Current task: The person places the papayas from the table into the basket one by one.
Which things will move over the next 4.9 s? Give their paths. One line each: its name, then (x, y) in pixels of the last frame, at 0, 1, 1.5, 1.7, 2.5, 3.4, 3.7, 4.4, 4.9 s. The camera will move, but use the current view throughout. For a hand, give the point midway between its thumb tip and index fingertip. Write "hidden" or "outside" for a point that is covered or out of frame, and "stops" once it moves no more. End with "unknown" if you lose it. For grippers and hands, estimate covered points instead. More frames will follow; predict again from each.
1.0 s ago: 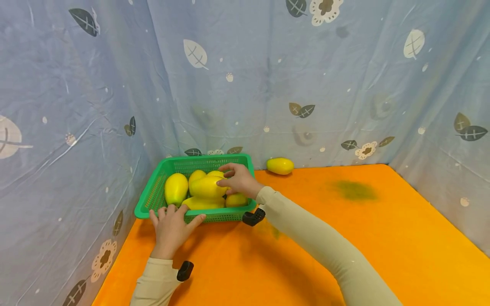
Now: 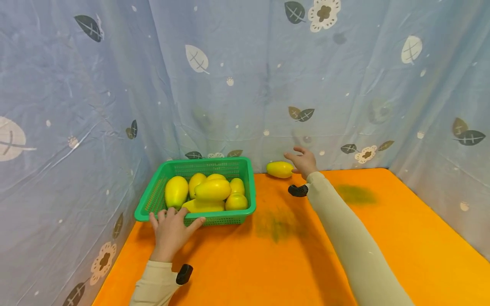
yellow papaya: (280, 169) (280, 169) (278, 169) (277, 169) (281, 172) (264, 167) (254, 169) (235, 166) (230, 171)
right hand: (291, 150) (291, 158) (289, 160) (288, 161) (291, 167) (274, 160) (263, 161) (242, 158) (236, 166)

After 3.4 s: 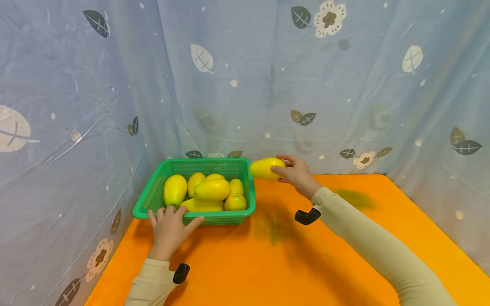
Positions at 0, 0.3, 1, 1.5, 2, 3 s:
yellow papaya: (267, 168) (257, 170) (237, 166) (232, 172) (234, 175) (234, 177)
right hand: (275, 162) (265, 162) (244, 159) (237, 167) (240, 169) (290, 195)

